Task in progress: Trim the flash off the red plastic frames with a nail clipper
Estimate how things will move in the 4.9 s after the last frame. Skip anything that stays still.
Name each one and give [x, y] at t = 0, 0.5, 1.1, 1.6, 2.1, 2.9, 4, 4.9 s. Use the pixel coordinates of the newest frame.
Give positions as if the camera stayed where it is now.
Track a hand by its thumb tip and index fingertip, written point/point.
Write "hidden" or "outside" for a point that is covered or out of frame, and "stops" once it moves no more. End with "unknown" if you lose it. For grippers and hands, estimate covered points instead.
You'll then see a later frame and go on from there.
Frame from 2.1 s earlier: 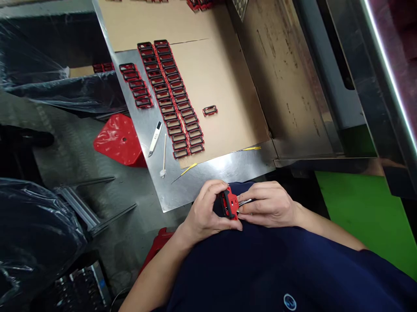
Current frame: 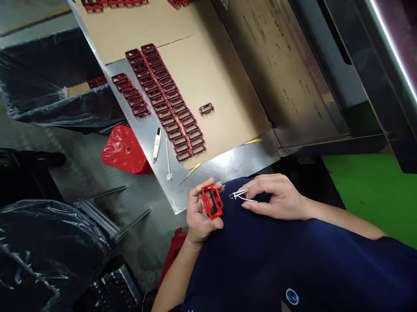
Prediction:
red and black plastic frame: [212, 201] [143, 134] hidden hidden [119, 72] [137, 97] stops
metal nail clipper: [240, 195] [238, 181] [244, 178] [243, 177] [240, 175] [244, 171] [255, 203] [253, 202]
red and black plastic frame: [207, 109] [207, 109] [207, 109] [207, 109] [207, 109] [234, 181] [237, 201] [236, 199]
left hand: [221, 227]/[205, 187] [160, 131]/[147, 135] [147, 109]/[126, 113] [141, 98]/[121, 101] [144, 84]/[127, 82] [244, 186]/[233, 168] [247, 220]/[236, 184] [247, 218]/[234, 180]
right hand: [244, 205]/[249, 201] [240, 186]/[243, 186] [245, 182]/[246, 186] [244, 180]/[245, 185] [241, 178]/[243, 183] [251, 169]/[250, 174] [254, 215]/[255, 211] [251, 215]/[249, 212]

